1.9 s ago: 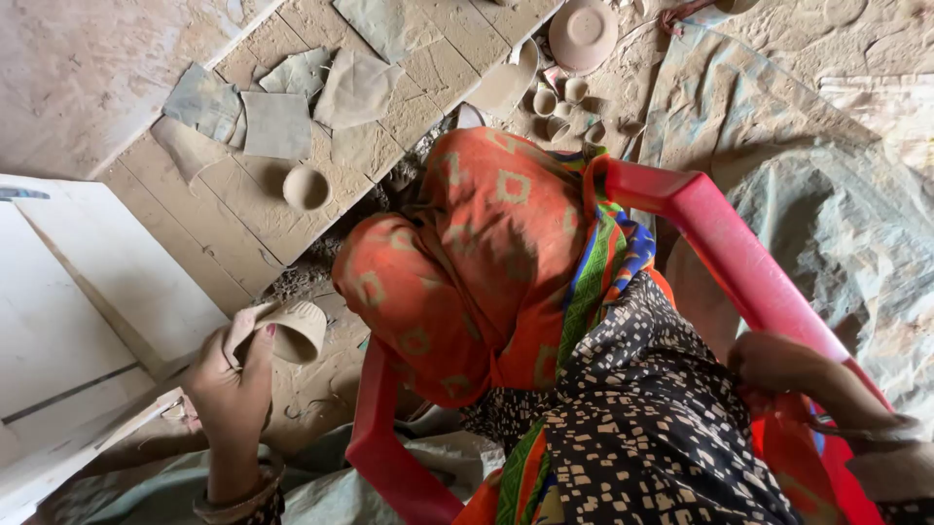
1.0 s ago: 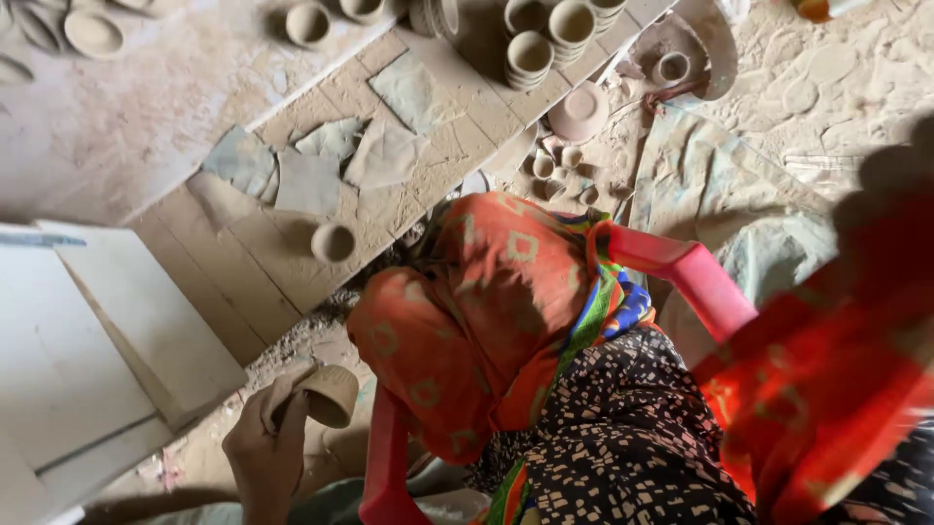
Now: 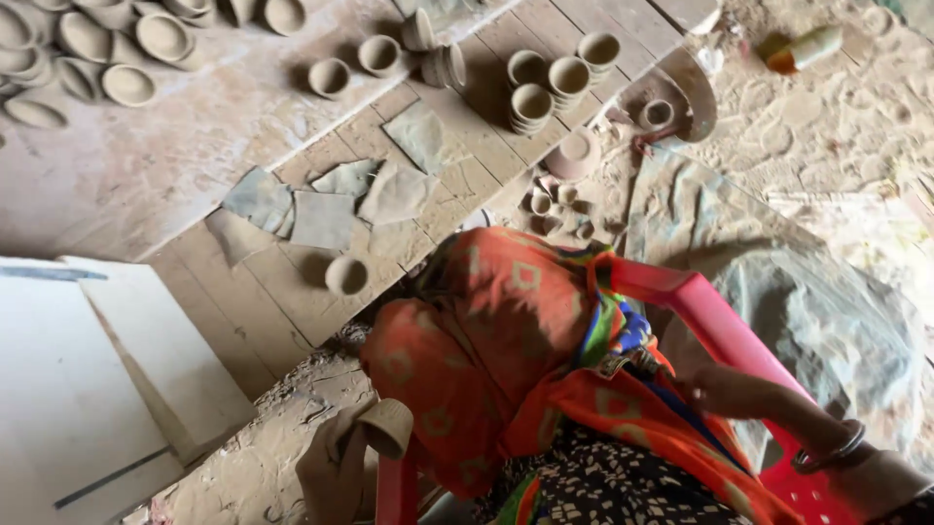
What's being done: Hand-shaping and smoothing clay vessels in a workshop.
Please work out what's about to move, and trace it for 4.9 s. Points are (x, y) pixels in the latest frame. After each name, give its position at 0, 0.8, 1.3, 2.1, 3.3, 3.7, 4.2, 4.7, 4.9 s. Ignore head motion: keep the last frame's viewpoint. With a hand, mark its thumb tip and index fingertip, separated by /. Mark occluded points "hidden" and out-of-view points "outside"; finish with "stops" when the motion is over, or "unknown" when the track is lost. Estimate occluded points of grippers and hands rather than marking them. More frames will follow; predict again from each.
small ribbed clay cup: (387, 427) (411, 440) (347, 428) (526, 326) (534, 285) (538, 278) (528, 297) (548, 291) (540, 285)
worn piece of sandpaper: (347, 427) (370, 441) (307, 428) (456, 333) (436, 296) (514, 291) (444, 298) (504, 329) (529, 309)
left hand: (362, 425)/(356, 404) (384, 440)/(383, 414) (321, 428)/(319, 407) (464, 338)/(459, 317) (522, 326)/(523, 299) (550, 317)/(536, 295) (517, 338)/(524, 311) (560, 330)/(549, 310) (546, 332)/(541, 310)
right hand: (700, 414)/(690, 410) (785, 65)/(779, 59) (436, 409)/(414, 405) (523, 281)/(500, 319) (521, 278)/(513, 262) (535, 254)/(517, 253) (528, 269)/(513, 276) (541, 267)/(527, 262) (538, 269)/(516, 269)

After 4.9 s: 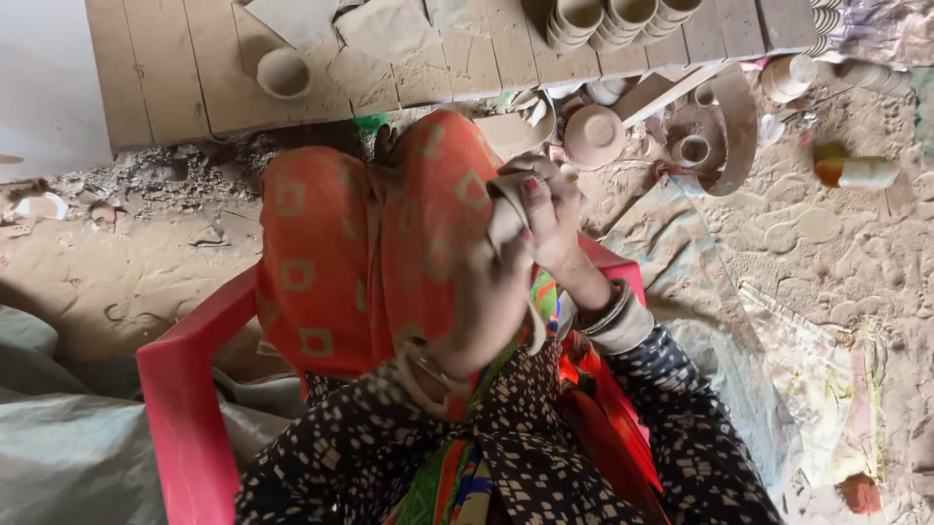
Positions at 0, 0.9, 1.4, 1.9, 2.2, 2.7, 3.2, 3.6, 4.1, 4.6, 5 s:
small ribbed clay cup: (522, 197) (546, 206) (513, 195) (609, 128) (531, 157) (523, 185) (564, 223) (545, 200) (503, 181) (499, 184) (500, 194)
worn piece of sandpaper: (504, 216) (402, 230) (425, 241) (436, 179) (463, 196) (453, 201) (434, 210) (443, 211) (472, 237) (467, 234) (478, 194)
left hand: (513, 246)/(516, 221) (391, 223)/(402, 192) (406, 232)/(415, 192) (404, 144)/(423, 126) (426, 153)/(454, 132) (410, 170)/(448, 153) (403, 192)/(427, 161) (416, 199)/(439, 167) (445, 206)/(463, 179) (447, 205)/(459, 166) (499, 199)/(475, 143)
right hand: (527, 177)/(502, 173) (567, 164)/(510, 198) (552, 173)/(513, 164) (585, 159)/(600, 119) (531, 195)/(544, 155) (558, 183)/(547, 143) (574, 166)/(532, 204) (572, 167)/(524, 168) (534, 179)/(527, 148) (515, 211)/(504, 186) (500, 226)/(492, 215)

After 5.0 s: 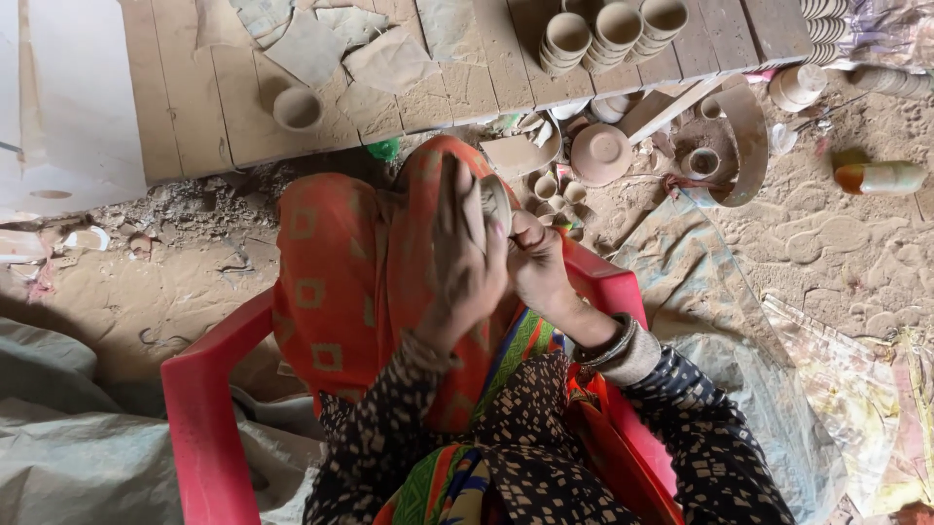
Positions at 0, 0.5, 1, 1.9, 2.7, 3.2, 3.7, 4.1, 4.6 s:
small ribbed clay cup: (495, 209) (470, 232) (492, 230) (487, 218) (492, 222) (498, 219) (505, 219) (502, 211) (483, 236)
worn piece of sandpaper: (470, 209) (435, 156) (474, 161) (435, 194) (456, 186) (442, 204) (480, 232) (474, 217) (448, 202)
left hand: (489, 212)/(466, 162) (429, 138)/(433, 115) (493, 160)/(493, 112) (429, 206)/(450, 165) (481, 211)/(465, 159) (426, 199)/(444, 156) (492, 248)/(476, 187) (482, 228)/(467, 174) (423, 205)/(439, 186)
right hand: (497, 239)/(489, 230) (479, 260)/(471, 252) (492, 260)/(486, 254) (507, 250)/(492, 223) (497, 250)/(492, 242) (506, 257)/(502, 238) (501, 252)/(499, 243) (498, 253)/(497, 251) (498, 266)/(495, 255)

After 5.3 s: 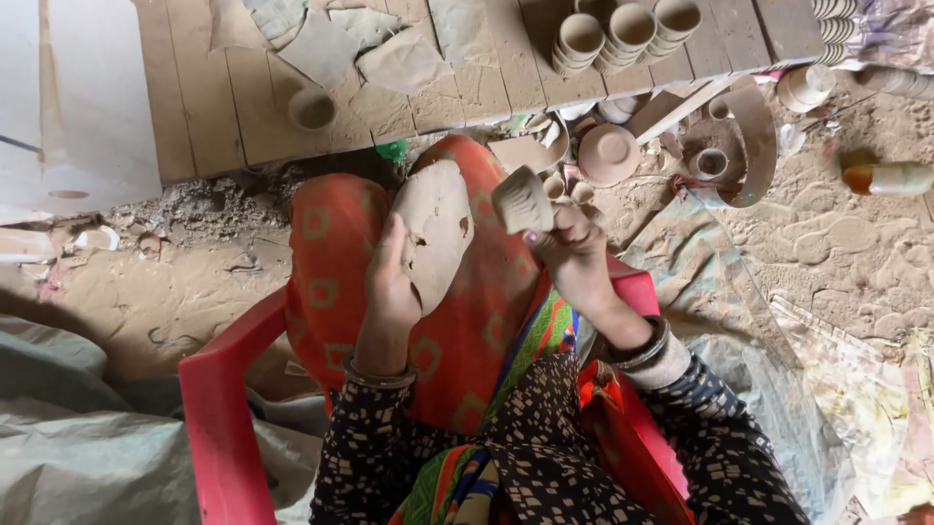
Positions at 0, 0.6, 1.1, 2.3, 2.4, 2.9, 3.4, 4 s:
small ribbed clay cup: (521, 201) (508, 205) (500, 220) (495, 225) (496, 223) (511, 211) (507, 213) (497, 223)
worn piece of sandpaper: (435, 230) (436, 216) (415, 239) (456, 226) (460, 214) (461, 214) (467, 217) (462, 209)
left hand: (392, 214)/(429, 194) (432, 229)/(436, 180) (497, 230)/(486, 184) (452, 244)/(457, 198) (457, 248)/(451, 201) (513, 260)/(495, 216) (490, 231)/(480, 192) (446, 239)/(463, 219)
right hand: (526, 234)/(526, 227) (518, 239)/(514, 227) (512, 255)/(507, 246) (515, 252)/(502, 227) (518, 248)/(501, 222) (519, 237)/(510, 221) (513, 238)/(506, 223) (518, 251)/(508, 223)

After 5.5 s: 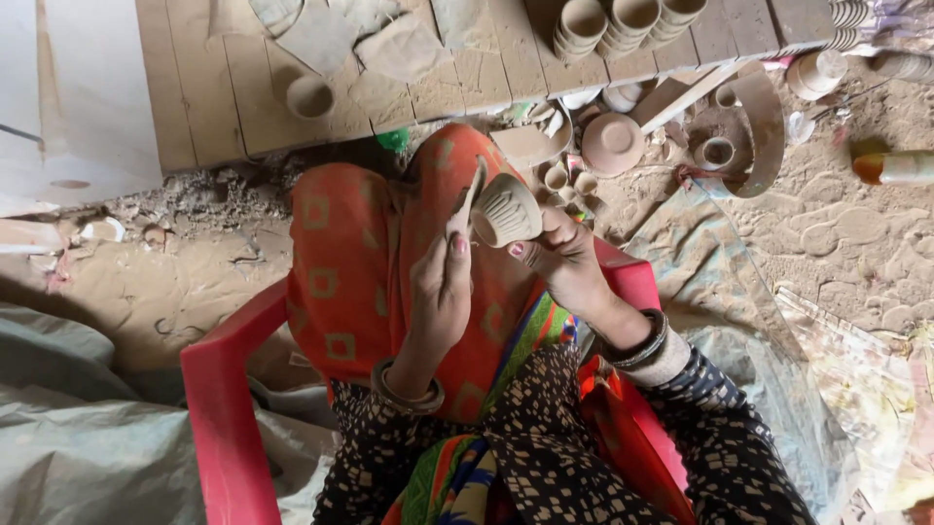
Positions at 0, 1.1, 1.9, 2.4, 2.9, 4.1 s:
small ribbed clay cup: (506, 211) (486, 230) (506, 242) (501, 234) stops
worn piece of sandpaper: (467, 201) (456, 235) (463, 227) (440, 224) (467, 215) (446, 223)
left hand: (457, 249)/(468, 222) (444, 227)/(449, 196) (508, 265)/(501, 228) (488, 264)/(478, 226) (477, 249)/(469, 215) (488, 262)/(478, 221)
right hand: (512, 251)/(507, 228) (506, 263)/(496, 251) (515, 263)/(504, 254) (506, 263)/(498, 246) (502, 267)/(493, 251) (503, 267)/(492, 255)

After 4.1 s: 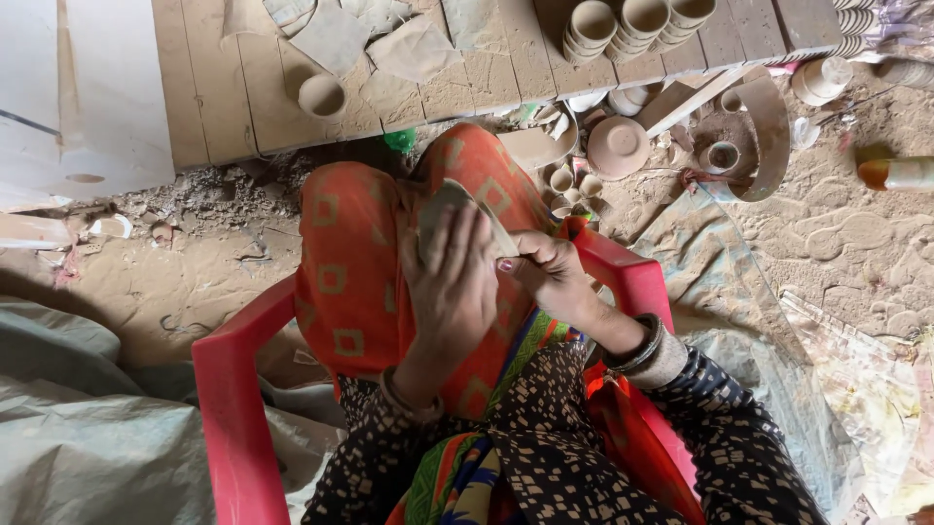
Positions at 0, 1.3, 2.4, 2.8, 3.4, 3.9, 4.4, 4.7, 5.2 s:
small ribbed clay cup: (499, 233) (507, 218) (500, 225) (498, 233) (508, 223) (495, 243) (501, 237) (501, 228) (511, 215)
left hand: (490, 259)/(481, 217) (502, 260)/(490, 221) (438, 252)/(446, 220) (477, 252)/(471, 214) (493, 266)/(488, 229) (407, 256)/(429, 265) (451, 274)/(464, 247) (488, 265)/(473, 220) (499, 260)/(488, 222)
right hand: (504, 264)/(494, 252) (515, 252)/(504, 238) (510, 264)/(504, 244) (505, 266)/(498, 250) (509, 260)/(501, 247) (528, 266)/(509, 241) (533, 244)/(508, 219) (524, 244)/(511, 226) (527, 236)/(517, 217)

